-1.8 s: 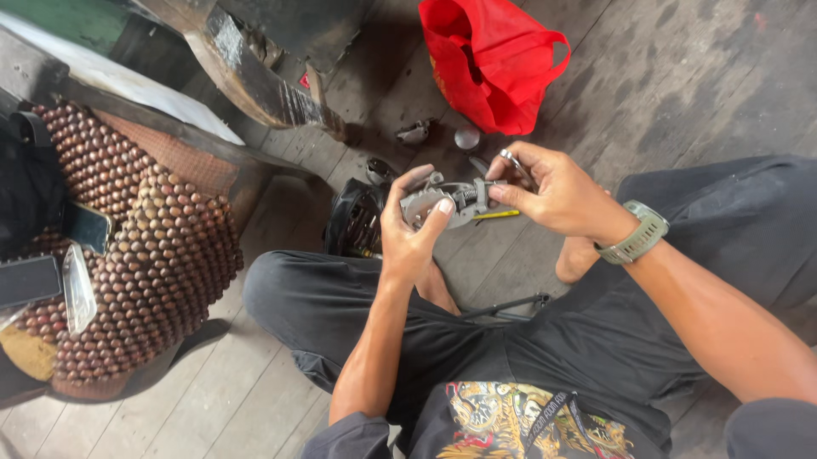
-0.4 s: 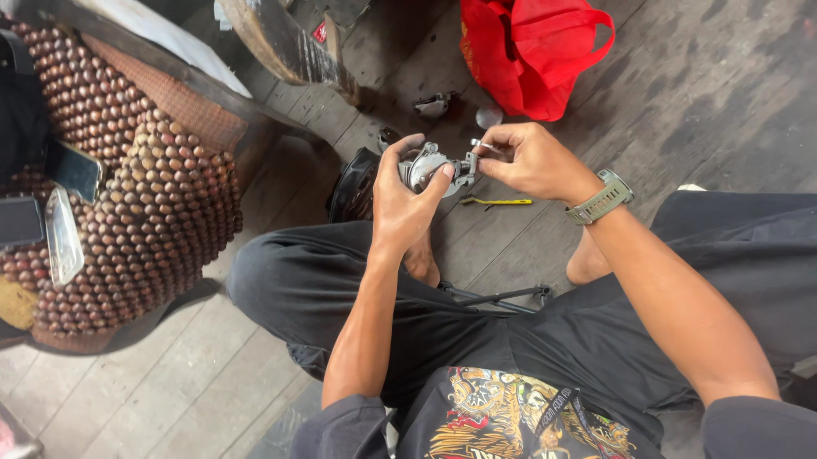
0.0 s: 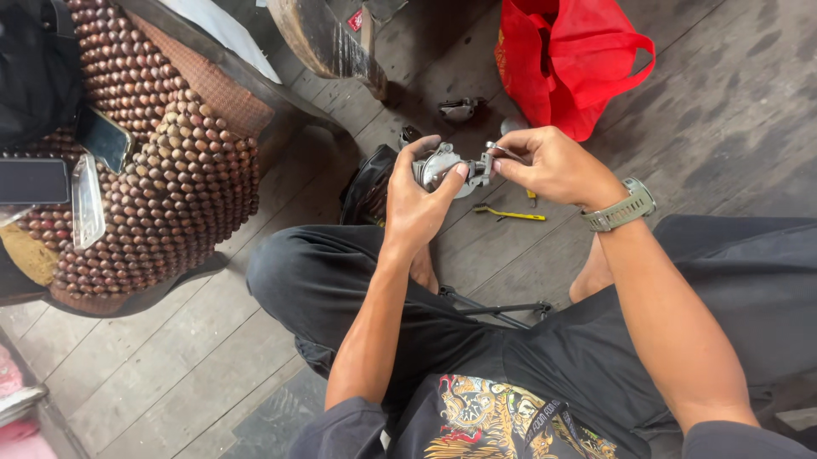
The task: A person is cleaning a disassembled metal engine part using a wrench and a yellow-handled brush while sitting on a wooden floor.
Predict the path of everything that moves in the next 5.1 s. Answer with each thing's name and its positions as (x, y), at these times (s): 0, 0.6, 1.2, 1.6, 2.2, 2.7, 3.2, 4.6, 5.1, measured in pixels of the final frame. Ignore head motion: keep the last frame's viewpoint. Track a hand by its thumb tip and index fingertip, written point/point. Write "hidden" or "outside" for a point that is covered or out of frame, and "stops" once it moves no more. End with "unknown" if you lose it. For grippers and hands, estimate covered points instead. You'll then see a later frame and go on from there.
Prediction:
gray metal engine part: (449, 171) (450, 184) (448, 171) (440, 170) (438, 169) (442, 172) (456, 174) (476, 181) (487, 194)
small silver wrench: (502, 150) (524, 119) (573, 113) (509, 175) (501, 170) (518, 195) stops
yellow-handled brush: (511, 214) (511, 214) (511, 214) (511, 214) (511, 214) (511, 214) (511, 214) (561, 86) (536, 174)
left hand: (465, 169)/(436, 138) (466, 181)/(434, 154) (463, 170)/(429, 141) (448, 166)/(415, 143) (446, 163)/(413, 142) (445, 173)/(421, 142) (454, 179)/(438, 136) (438, 164)/(465, 141) (451, 166)/(488, 152)
right hand: (500, 166)/(486, 162) (497, 174)/(491, 163) (503, 171)/(504, 160) (500, 191)/(503, 183) (507, 204)/(506, 187) (507, 221)/(507, 210) (544, 132)/(542, 124) (569, 128)/(564, 106) (542, 175)/(536, 167)

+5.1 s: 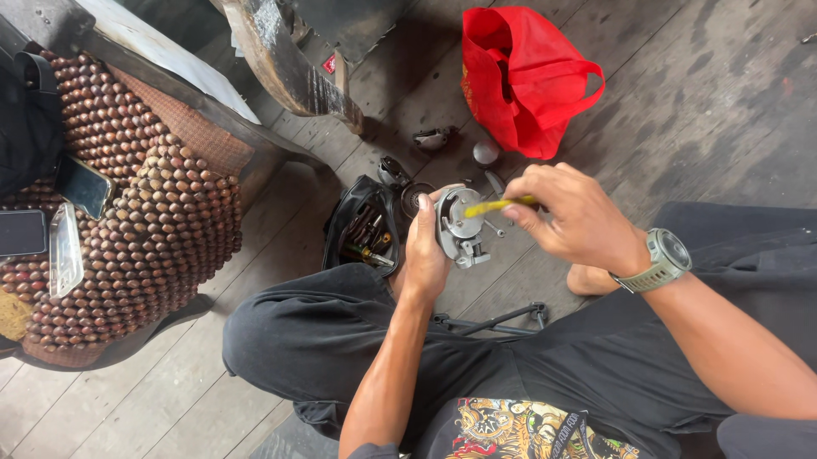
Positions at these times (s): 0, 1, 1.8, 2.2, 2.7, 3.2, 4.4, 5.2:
yellow-handled brush: (503, 204) (497, 226) (508, 205) (510, 208) (515, 204) (517, 209) (515, 213) (508, 228)
right hand: (509, 205)/(502, 198) (494, 232)/(507, 233) (509, 213)/(517, 213) (505, 216)/(512, 212) (513, 213)/(517, 205) (512, 217)/(520, 212) (508, 221)/(523, 222) (498, 235)/(513, 235)

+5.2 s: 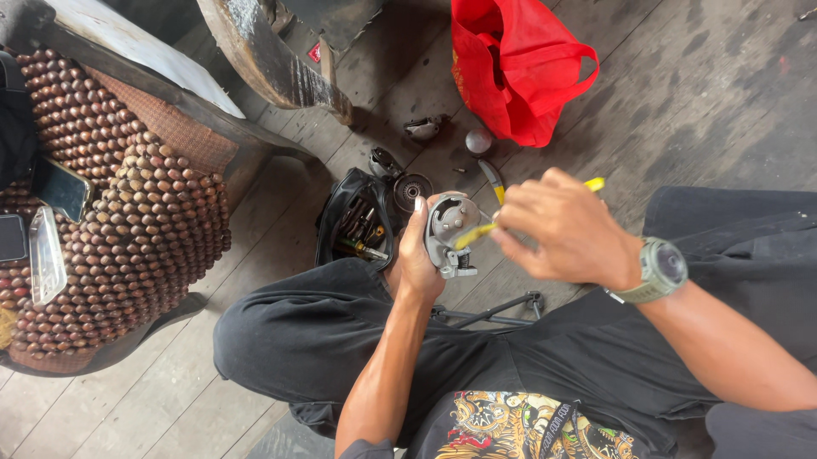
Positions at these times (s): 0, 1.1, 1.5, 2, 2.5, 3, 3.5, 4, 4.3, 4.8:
yellow-handled brush: (500, 223) (500, 225) (511, 209) (504, 221) (513, 207) (503, 220) (507, 214) (502, 225) (504, 220) (508, 211)
right hand: (491, 230)/(506, 230) (491, 233)/(502, 232) (502, 214)/(521, 217) (495, 229)/(514, 229) (506, 212)/(524, 218) (494, 227)/(513, 229) (498, 220)/(514, 223) (490, 233)/(508, 231) (494, 228)/(509, 229) (502, 218)/(517, 218)

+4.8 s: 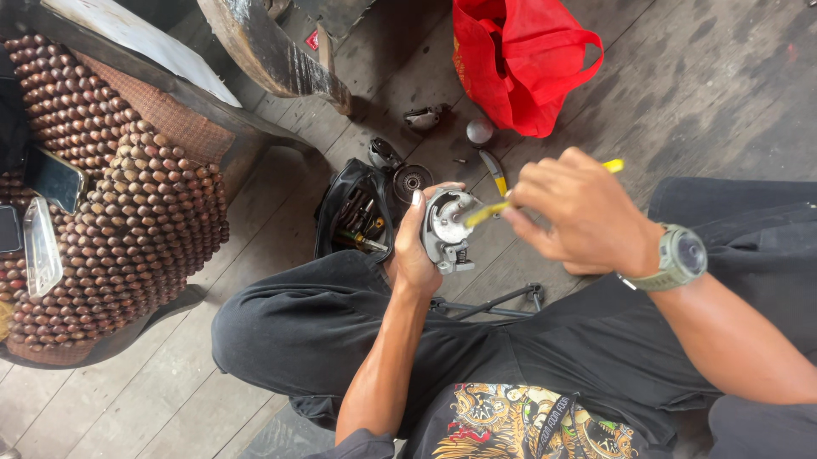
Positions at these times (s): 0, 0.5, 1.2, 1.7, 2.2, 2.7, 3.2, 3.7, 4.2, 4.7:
gray metal engine part: (449, 228) (453, 228) (456, 226) (455, 226) (458, 232) (459, 232) (457, 231) (462, 232) (472, 237) (471, 235)
yellow-handled brush: (512, 203) (505, 220) (505, 227) (516, 209) (505, 218) (509, 218) (509, 215) (500, 192) (487, 214) (484, 221)
left hand: (419, 194)/(458, 182) (421, 196)/(460, 185) (422, 203)/(456, 182) (424, 200)/(460, 187) (425, 195)/(464, 186) (437, 197)/(471, 190) (438, 197)/(471, 187) (440, 197)/(466, 191) (453, 215)/(473, 213) (453, 206)/(475, 203)
right hand: (506, 210)/(521, 210) (495, 228)/(510, 226) (498, 233)/(508, 230) (509, 214)/(514, 205) (501, 226)/(510, 219) (504, 225)/(516, 221) (505, 221)/(518, 219) (477, 234)/(479, 176) (462, 243)/(485, 198) (458, 238)/(488, 193)

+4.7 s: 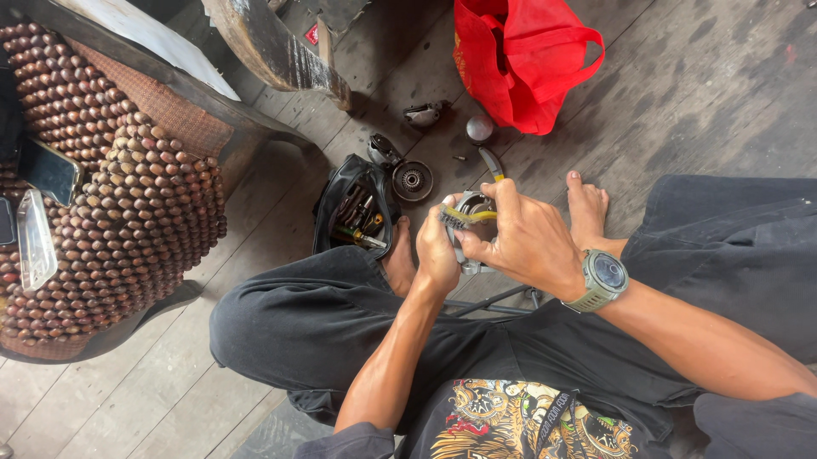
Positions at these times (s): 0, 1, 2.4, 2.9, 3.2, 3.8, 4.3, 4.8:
gray metal engine part: (471, 231) (462, 225) stops
yellow-handled brush: (484, 217) (506, 199) (513, 200) (507, 207) (505, 214) (502, 220) (518, 201) (512, 209)
left hand: (453, 202)/(475, 199) (428, 189)/(463, 182) (428, 193)/(453, 181) stops
right hand: (458, 234)/(488, 189) (505, 207)/(511, 202) (512, 208)/(523, 209) (506, 217)/(513, 214) (501, 222)/(506, 218) (500, 226)/(510, 228) (516, 208)/(528, 208) (511, 218)/(512, 213)

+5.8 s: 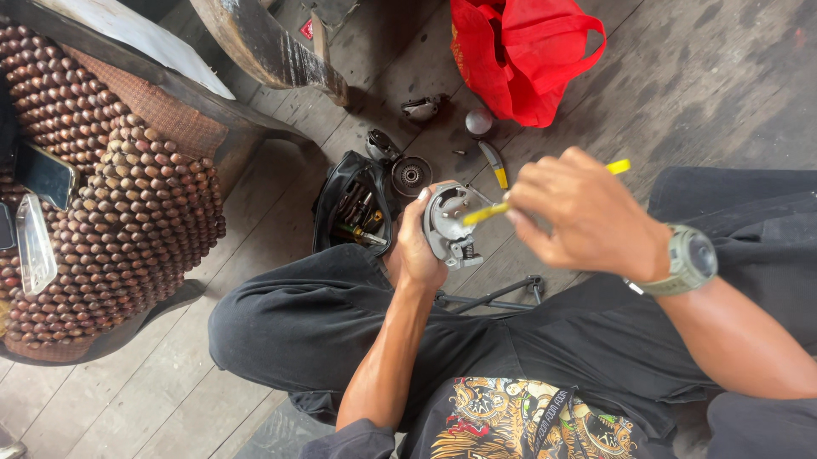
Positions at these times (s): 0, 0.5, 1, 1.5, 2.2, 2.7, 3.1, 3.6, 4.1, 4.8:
yellow-handled brush: (511, 205) (503, 213) (500, 216) (494, 211) (523, 173) (506, 205) (495, 221) (486, 238) stops
left hand: (426, 192)/(451, 178) (422, 191)/(450, 177) (410, 193)/(440, 179) (425, 196)/(457, 184) (419, 197)/(452, 185) (419, 195)/(449, 182) (427, 193)/(455, 181) (410, 194)/(438, 179) (418, 199)/(449, 184) (410, 200)/(440, 183)
right hand: (510, 212)/(514, 209) (500, 220)/(513, 226) (508, 218)/(528, 236) (500, 213)/(519, 232) (529, 173)/(531, 168) (509, 206)/(505, 195) (493, 230)/(494, 226) (481, 238)/(485, 236) (483, 225)/(489, 230) (480, 232)/(487, 234)

